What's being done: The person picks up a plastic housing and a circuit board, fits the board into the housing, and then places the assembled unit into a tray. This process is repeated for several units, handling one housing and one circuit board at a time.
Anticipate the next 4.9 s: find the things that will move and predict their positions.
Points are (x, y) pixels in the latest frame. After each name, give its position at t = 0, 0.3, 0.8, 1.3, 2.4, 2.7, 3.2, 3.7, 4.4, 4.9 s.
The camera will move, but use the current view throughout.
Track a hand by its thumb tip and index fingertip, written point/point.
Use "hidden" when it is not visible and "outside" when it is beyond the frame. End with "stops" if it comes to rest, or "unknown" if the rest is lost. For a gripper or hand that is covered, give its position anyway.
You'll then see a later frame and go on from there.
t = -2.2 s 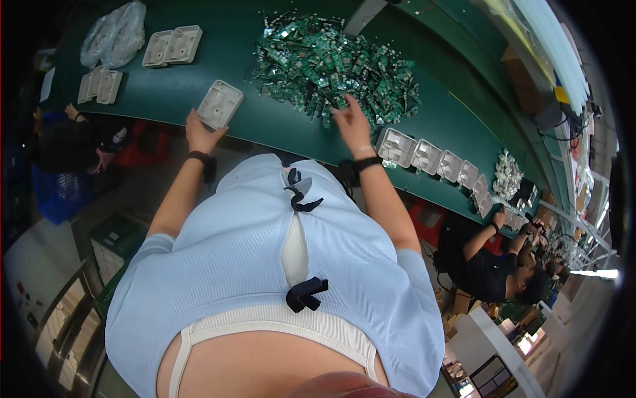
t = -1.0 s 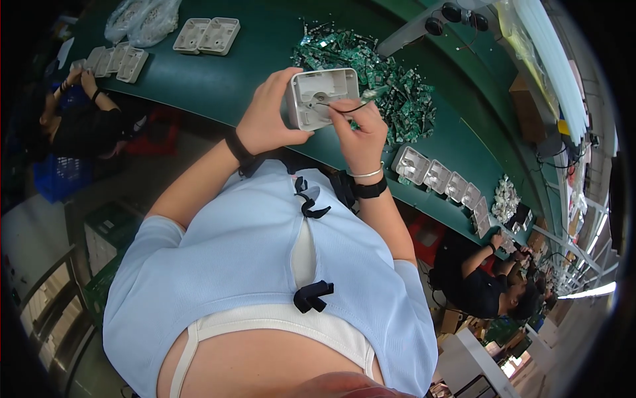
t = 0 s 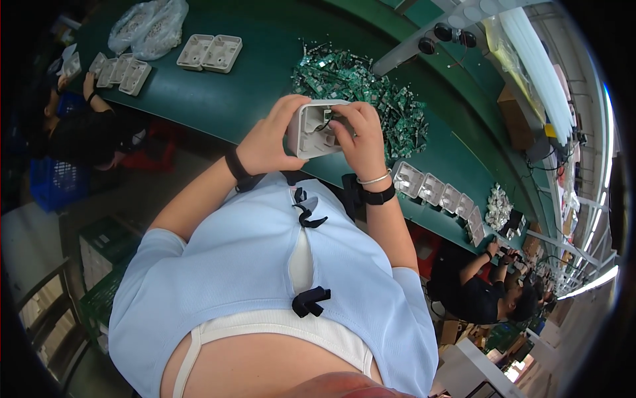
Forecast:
white plastic housing: (320, 128) (310, 134) (298, 122) (298, 111) (312, 110) (329, 131) (361, 172) (373, 175) (416, 192) (422, 197)
white plastic housing: (223, 53) (223, 53) (223, 53) (223, 53) (223, 53) (223, 53) (218, 55) (216, 66) (262, 131) (279, 126)
white plastic housing: (196, 52) (196, 52) (196, 52) (196, 52) (196, 52) (196, 52) (195, 51) (192, 60) (238, 112) (243, 110)
white plastic housing: (407, 179) (407, 179) (407, 179) (407, 179) (407, 179) (407, 179) (407, 179) (407, 179) (443, 201) (447, 203)
white plastic housing: (431, 189) (431, 189) (431, 189) (431, 189) (431, 189) (431, 189) (431, 189) (431, 189) (457, 215) (454, 213)
green circuit board with wire: (329, 116) (317, 124) (327, 125) (324, 132) (316, 142) (327, 160) (354, 193) (363, 192) hidden hidden
left hand: (303, 159)/(309, 101) (294, 161)/(304, 104) (283, 148)/(281, 95) (289, 145)/(275, 93) (298, 144)/(280, 89) (298, 147)/(293, 96) (217, 73)/(197, 57) (216, 85)/(200, 75) (258, 157)/(247, 138) (295, 147)/(291, 125)
right hand: (335, 124)/(336, 110) (326, 125)/(325, 113) (321, 127)/(324, 119) (313, 135)/(316, 126) (319, 139)/(318, 132) (329, 158)/(329, 156) (355, 191)/(355, 190) (365, 192)/(366, 190) (411, 206)/(412, 204) (416, 214)/(418, 211)

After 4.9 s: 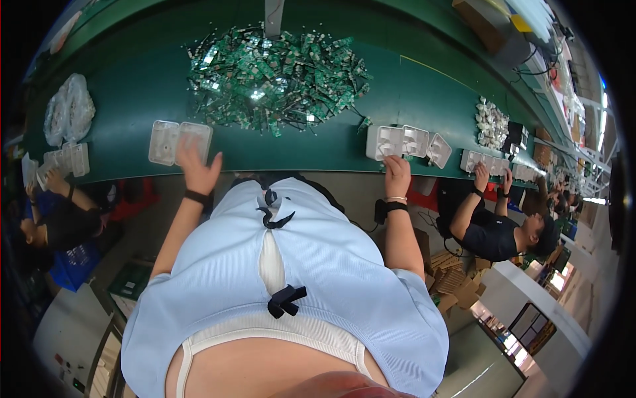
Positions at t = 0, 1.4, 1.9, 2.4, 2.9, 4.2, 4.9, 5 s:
white plastic housing: (195, 143) (192, 144) (192, 144) (203, 139) (202, 144) (221, 126) (228, 131) (229, 132)
white plastic housing: (414, 141) (409, 123) stops
green circuit board with wire: hidden (311, 112) (268, 128) (299, 109) (280, 123) (220, 114) (231, 108) (233, 108)
left hand: (220, 153)/(204, 137) (310, 96)/(309, 95) (257, 125)/(253, 115) (218, 165)/(200, 143) (214, 167)/(179, 146) (229, 163)/(192, 114) (232, 168)/(200, 116) (231, 168)/(200, 117)
right hand: (385, 163)/(385, 159) (378, 160)/(376, 152) (294, 138)/(293, 135) (309, 104)/(302, 108) (288, 112)/(287, 107) (233, 137)/(230, 133) (258, 122)/(249, 117) (260, 120)/(252, 113)

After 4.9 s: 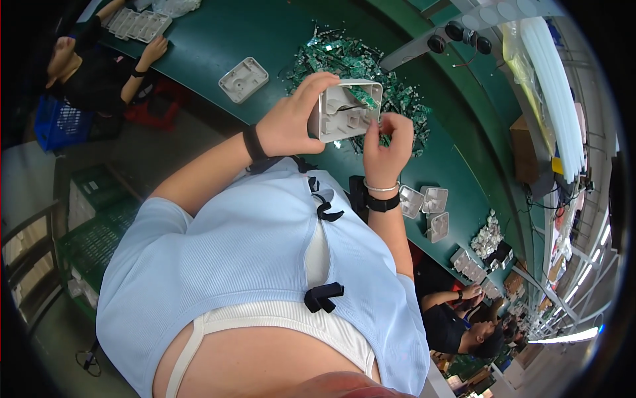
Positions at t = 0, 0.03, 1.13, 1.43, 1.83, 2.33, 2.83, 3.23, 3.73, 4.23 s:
white plastic housing: (410, 202) (410, 202) (410, 202) (410, 202) (410, 202) (400, 199) (391, 197) (391, 197) (394, 200) (425, 227)
white plastic housing: (348, 109) (348, 111) (372, 142) (378, 172) (373, 186) (376, 182) (369, 176) (371, 175) (367, 174) (406, 207)
white plastic housing: (433, 199) (433, 199) (433, 199) (433, 199) (433, 199) (428, 199) (413, 202) (413, 202) (412, 207) (437, 239)
white plastic housing: (438, 227) (438, 227) (438, 227) (438, 227) (438, 227) (438, 227) (441, 227) (440, 221) (441, 224) (456, 250)
green circuit board with wire: hidden hidden (399, 215) (399, 215) (399, 215) (391, 214) (380, 210) (380, 210) (381, 213) (415, 239)
green circuit board with wire: (363, 97) (363, 98) (354, 169) (354, 188) (355, 199) (362, 197) (354, 191) (354, 191) hidden hidden
left hand: (320, 138)/(338, 82) (319, 138)/(338, 82) (338, 155)/(368, 112) (346, 176)/(378, 146) (343, 185)/(374, 167) (348, 187)/(372, 160) (338, 177)/(359, 156) (362, 191)/(358, 182) (375, 196)/(363, 189) (397, 234)/(403, 225)
right hand: (365, 122)/(366, 113) (368, 121)/(370, 112) (353, 170)/(361, 163) (358, 191)/(362, 186) (363, 203)/(364, 198) (407, 201)/(416, 200) (429, 215)/(431, 216) (426, 213)/(427, 213) (420, 217)/(422, 218) (442, 251)/(444, 249)

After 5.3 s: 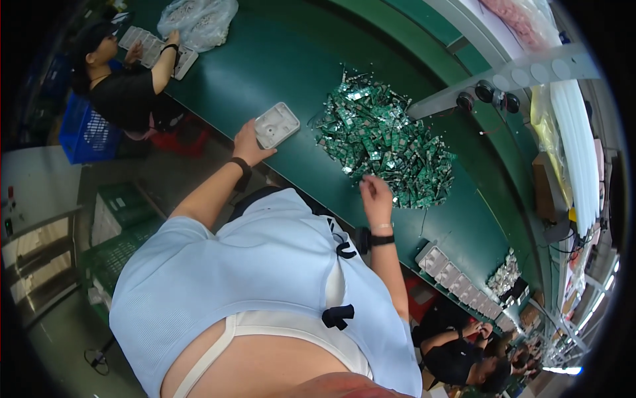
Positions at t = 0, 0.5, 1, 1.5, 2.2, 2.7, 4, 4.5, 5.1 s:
white plastic housing: (275, 125) (252, 135) (240, 111) (239, 109) (237, 106) (228, 114) (297, 172) (328, 187) (391, 244)
green circuit board with wire: hidden (316, 128) (360, 99) (317, 105) (309, 102) (304, 105) (307, 195) (320, 201) (372, 248)
left hand: (270, 152)/(252, 118) (244, 158)/(241, 119) (237, 138)/(230, 99) unknown
right hand: (362, 183)/(364, 178) (320, 115)/(320, 122) (372, 109)/(368, 106) (275, 113)/(277, 108) (271, 117)/(276, 113) (293, 129)/(292, 127) (312, 203)/(316, 197) (322, 198)/(328, 191) (373, 247)/(375, 247)

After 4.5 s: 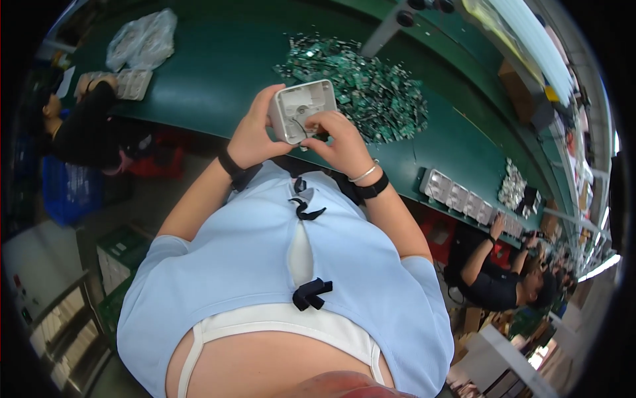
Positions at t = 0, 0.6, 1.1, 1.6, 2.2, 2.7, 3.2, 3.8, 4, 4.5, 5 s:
white plastic housing: (304, 110) (390, 172) (417, 173) (408, 169) stops
green circuit board with wire: (305, 145) (374, 191) (401, 190) hidden hidden hidden hidden hidden hidden hidden hidden
green circuit board with wire: hidden hidden hidden hidden (389, 100) (288, 86) (256, 76) (259, 90) (265, 90) (268, 91) (256, 90)
left hand: (294, 143)/(284, 88) (317, 157)/(328, 127) (307, 150)/(305, 127) (317, 151)/(309, 125) (300, 137)/(296, 116) (279, 100)/(281, 94) (240, 91)/(247, 89) (244, 107)/(246, 104) (248, 108)/(249, 105) (248, 112)/(252, 109) (236, 109)/(245, 108)
right hand: (306, 142)/(309, 133) (374, 189)/(377, 189) (403, 189)/(404, 187) (407, 149)/(413, 146) (396, 98)/(392, 98) (298, 76)/(297, 78) (268, 66)/(266, 65) (270, 82)/(266, 84) (280, 86)/(274, 87) (282, 97)/(278, 96) (269, 98)/(265, 98)

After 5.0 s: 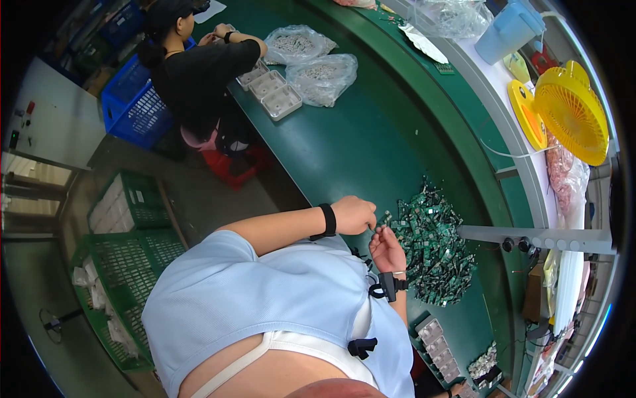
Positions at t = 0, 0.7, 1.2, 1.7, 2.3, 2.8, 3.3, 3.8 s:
green circuit board with wire: (385, 219) (354, 220) (347, 217) (350, 210) (358, 212) (361, 219) (357, 207) (370, 208)
left hand: (363, 225)/(368, 228) (351, 216)/(355, 217) (344, 216)/(346, 214) (342, 215)/(345, 215) (350, 215)/(354, 212) (355, 217)/(357, 215) (350, 210)/(352, 206) (360, 211)/(362, 208)
right hand: (387, 230)/(384, 228) (454, 283)/(448, 285) unknown

